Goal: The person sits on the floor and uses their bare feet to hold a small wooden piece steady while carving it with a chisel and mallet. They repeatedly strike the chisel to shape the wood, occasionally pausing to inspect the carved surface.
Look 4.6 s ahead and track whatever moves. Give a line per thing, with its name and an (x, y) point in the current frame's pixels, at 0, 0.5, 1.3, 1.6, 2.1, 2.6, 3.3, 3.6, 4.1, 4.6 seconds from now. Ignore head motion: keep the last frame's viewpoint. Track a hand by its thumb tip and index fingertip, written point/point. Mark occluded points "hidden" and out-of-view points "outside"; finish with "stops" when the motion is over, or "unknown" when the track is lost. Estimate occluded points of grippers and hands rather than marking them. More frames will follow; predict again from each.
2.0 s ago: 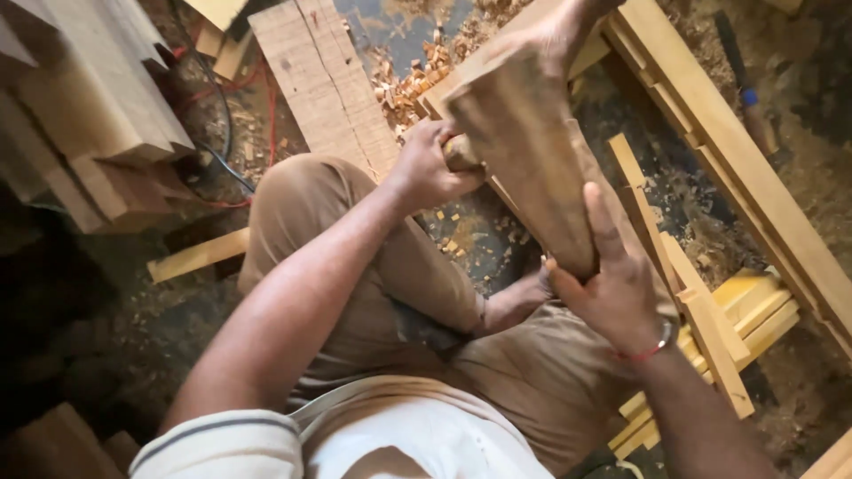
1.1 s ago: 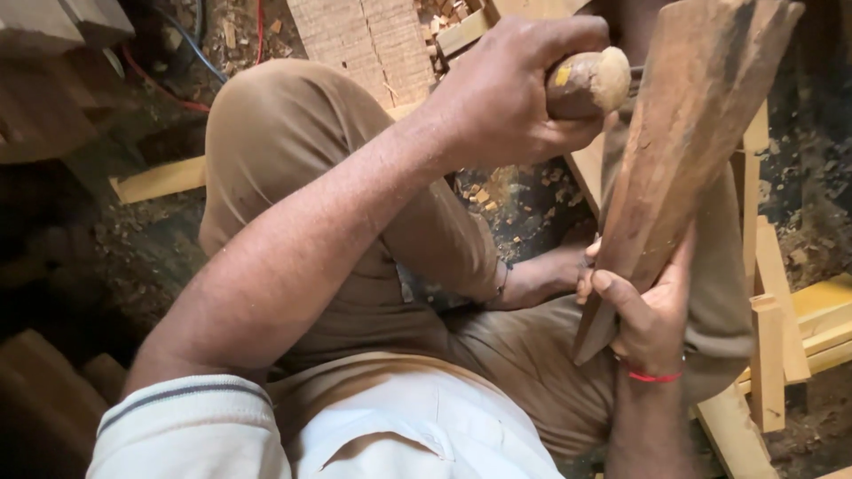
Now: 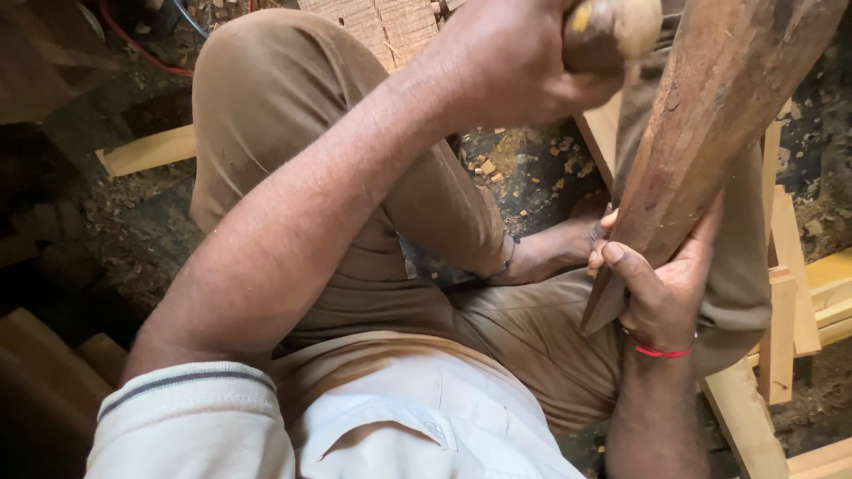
tapered wooden mallet: (712, 113) (807, 140) (770, 87) (729, 81) (707, 55) outside outside outside outside (663, 42)
wooden-handled chisel: (606, 32) outside (580, 21) (569, 30) (560, 42) (560, 25) (551, 22) (560, 29) (570, 16) (550, 33)
left hand: (621, 76)/(618, 11) (620, 34)/(549, 38) (598, 68)/outside (595, 73)/outside (582, 86)/outside (574, 76)/(575, 1) (574, 56)/outside (573, 66)/(576, 16) (569, 68)/(567, 13) (557, 75)/(561, 25)
right hand: (609, 247)/(702, 169) (668, 262)/(824, 201) (689, 249)/outside (682, 237)/outside (669, 224)/(832, 128) (636, 214)/(762, 101) (808, 315)/outside (811, 321)/outside (663, 204)/(789, 109) (642, 201)/(783, 79)

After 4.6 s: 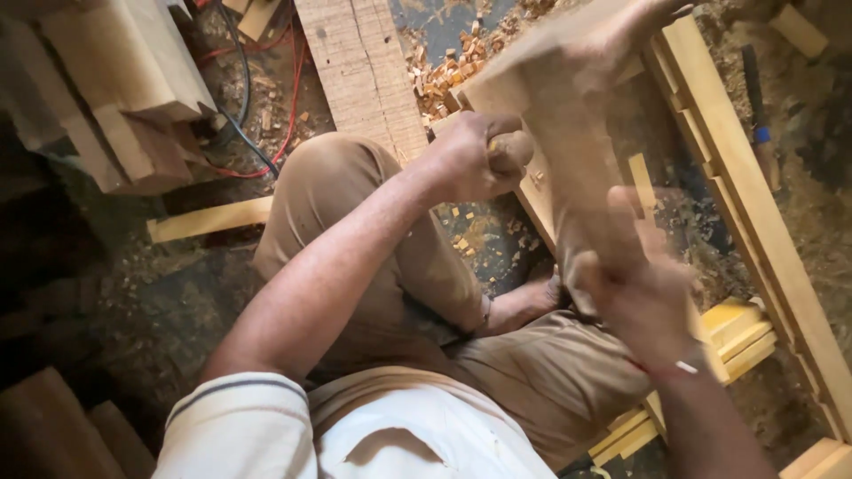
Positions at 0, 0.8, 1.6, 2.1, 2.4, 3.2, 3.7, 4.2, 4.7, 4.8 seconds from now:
tapered wooden mallet: (572, 160) (588, 160) (688, 255) (664, 201) (689, 203) (637, 235) (668, 268) (665, 273) (660, 257) (657, 256)
wooden-handled chisel: (506, 153) (498, 165) (558, 145) (555, 145) (560, 145) (592, 228) (636, 250) (641, 249) (633, 235) (631, 232)
narrow pale wooden slat with notched end: (237, 214) (237, 214) (237, 214) (237, 214) (237, 214) (237, 214) (469, 162) (844, 384) outside outside
left hand: (512, 178)/(512, 149) (506, 186)/(509, 142) (561, 165)/(566, 130) (560, 166)/(571, 133) (561, 168)/(570, 133) (636, 189)/(618, 165) (441, 129)/(434, 114) outside outside outside
right hand: (578, 258)/(637, 180) (570, 282)/(642, 204) (625, 293)/(694, 254) (594, 293)/(642, 242) (599, 292)/(661, 248) (602, 311)/(576, 264) (634, 315)/(606, 273) (640, 312)/(610, 270) (633, 302)/(614, 254) (630, 296)/(607, 252)

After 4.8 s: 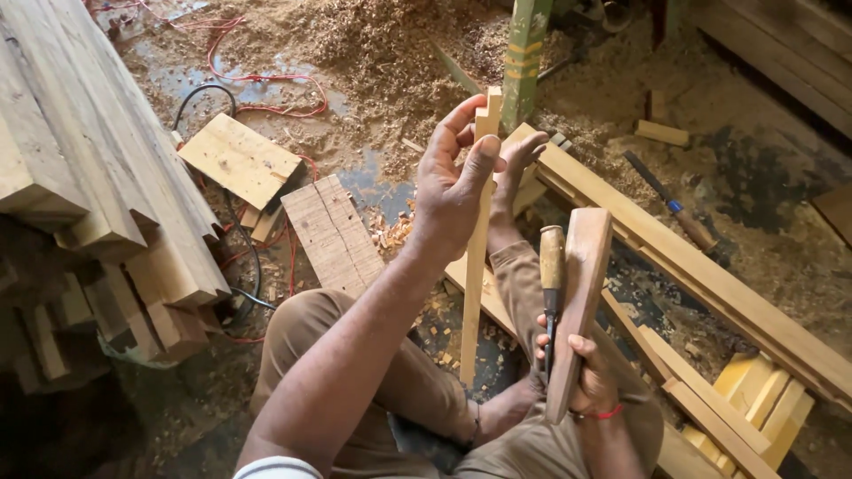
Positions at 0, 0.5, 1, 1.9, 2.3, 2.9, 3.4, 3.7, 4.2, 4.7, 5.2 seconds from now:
tapered wooden mallet: (580, 299) (573, 293) (577, 293) (573, 296) (566, 302) (546, 270) (525, 277) (513, 267) (518, 292) stops
wooden-handled chisel: (551, 289) (546, 287) (549, 286) (545, 291) (539, 304) (514, 285) (499, 305) (486, 297) (492, 308) stops
narrow pale wooden slat with notched end: (478, 239) (494, 187) (470, 285) (503, 211) (503, 231) (461, 308) (447, 320) (431, 304) (335, 291) (187, 413) (198, 405)
left hand: (494, 140)/(481, 99) (545, 199)/(510, 145) (535, 198)/(529, 151) (555, 235)/(524, 173) (564, 251)/(537, 191) (547, 366)/(563, 322) (531, 357)/(554, 339) (529, 353)/(545, 311) (437, 267)/(432, 260) (391, 320)/(388, 313) (441, 284)/(416, 295)
right hand: (574, 338)/(549, 313) (568, 335)/(545, 313) (571, 334)/(543, 314) (567, 334)/(542, 315) (561, 333)/(543, 311) (554, 348)/(547, 321) (545, 339)/(544, 317) (530, 348)/(540, 318) (507, 342)/(524, 304) (502, 345)/(520, 301) (517, 355)/(514, 313)

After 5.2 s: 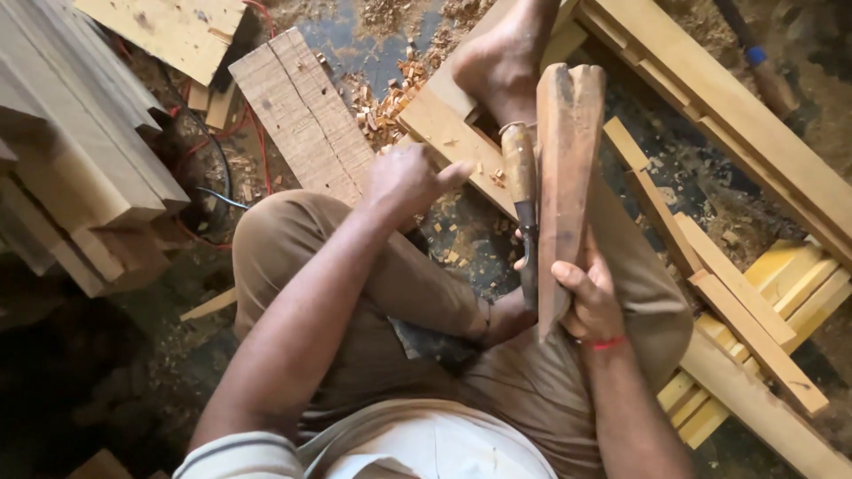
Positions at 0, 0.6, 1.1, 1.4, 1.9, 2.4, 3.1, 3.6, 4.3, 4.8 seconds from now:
tapered wooden mallet: (564, 186) (541, 299) (577, 370) stops
wooden-handled chisel: (524, 206) (423, 98) (483, 168) hidden hidden hidden hidden hidden (500, 167) (594, 149)
narrow pale wooden slat with notched end: (216, 305) (216, 305) (216, 305) (216, 305) (216, 305) (216, 305) (216, 305) (216, 305) (216, 305) (430, 161)
left hand: (464, 167)/(434, 177) (467, 119)/(443, 87) (520, 188)/(499, 173) (517, 186)/(498, 174) (502, 171)/(487, 164) (489, 163)/(481, 160) (483, 154)/(481, 153) (458, 133)/(463, 135) (478, 152)/(472, 133) (432, 156)/(410, 150)
right hand: (557, 267)/(557, 206) (571, 380)/(583, 315) (542, 279)/(569, 208) (422, 160)/(460, 117) (386, 144)/(444, 141) (388, 148)/(428, 123) (400, 162)/(436, 132) (420, 171)/(433, 110) (516, 225)/(519, 216) (556, 196)/(567, 198)

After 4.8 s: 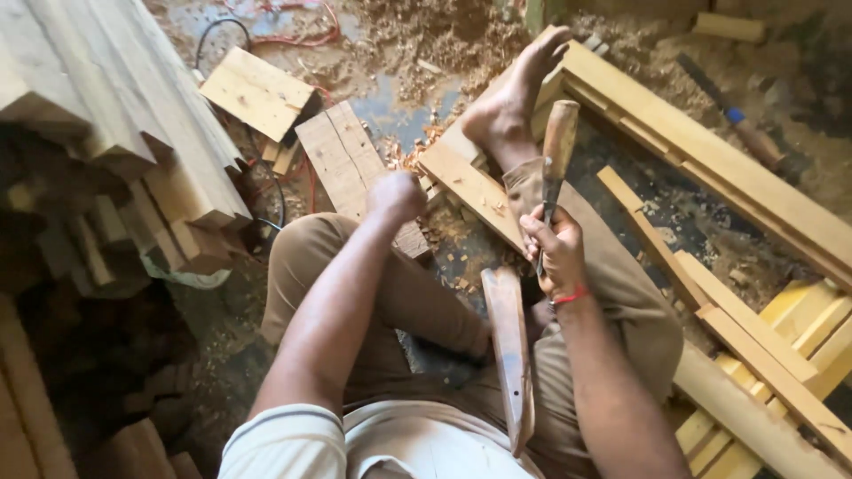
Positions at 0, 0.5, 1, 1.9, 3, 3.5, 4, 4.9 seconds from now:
tapered wooden mallet: (510, 353) (510, 353) (510, 353) (510, 353) (510, 353) (510, 353) (474, 286) (518, 286)
wooden-handled chisel: (552, 180) (561, 174) (549, 183) (499, 175) (487, 190) (407, 158) (364, 123) (438, 176)
narrow pale wooden slat with notched end: (429, 197) (236, 136) (255, 280) (257, 264) stops
left hand: (429, 192)/(412, 188) (107, 33)/(116, 44) (178, 303)/(196, 296) (304, 234)/(288, 221) (435, 176)/(420, 163) (367, 101)/(384, 116) (392, 129)/(388, 125) (455, 186)/(441, 170)
right hand: (524, 218)/(534, 220) (533, 215)/(542, 216) (521, 220)/(532, 221) (485, 223)/(493, 218) (466, 236)/(474, 227) (465, 203)/(466, 206) (463, 257)/(466, 248) (512, 298)/(529, 248)

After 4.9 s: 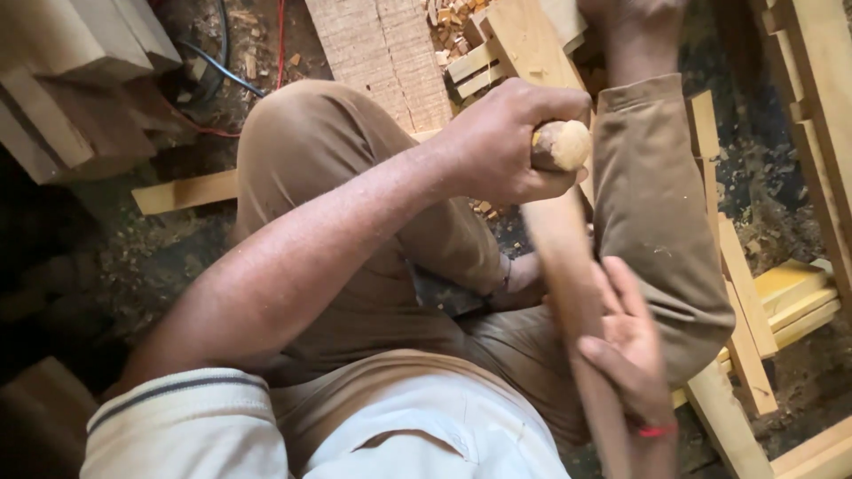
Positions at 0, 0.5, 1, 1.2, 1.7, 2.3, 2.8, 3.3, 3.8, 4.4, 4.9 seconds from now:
tapered wooden mallet: (579, 313) (713, 221) (782, 216) (779, 201) (751, 165) outside (634, 155) outside outside (623, 210) (614, 204)
wooden-handled chisel: (558, 146) (548, 144) (551, 152) (554, 146) (557, 147) (559, 145) (548, 148) (549, 148) (536, 141) (519, 94) (535, 121)
left hand: (578, 176)/(568, 139) (569, 171)/(555, 141) (566, 180)/(556, 149) (566, 173)/(556, 143) (570, 178)/(569, 139) (567, 178)/(570, 132) (562, 181)/(581, 111) (556, 179)/(563, 140) (553, 173)/(545, 146) (560, 127)/(547, 103) (560, 150)/(542, 125)
right hand: (578, 338)/(600, 260) (596, 377)/(597, 331) (626, 341)/(711, 287) (627, 335)/(728, 286) (628, 319)/(752, 265) (695, 320)/(827, 262) (618, 299)/(723, 241) (616, 280)/(701, 210) (625, 273)/(730, 204) (578, 304)/(599, 253) (570, 293)/(586, 256)

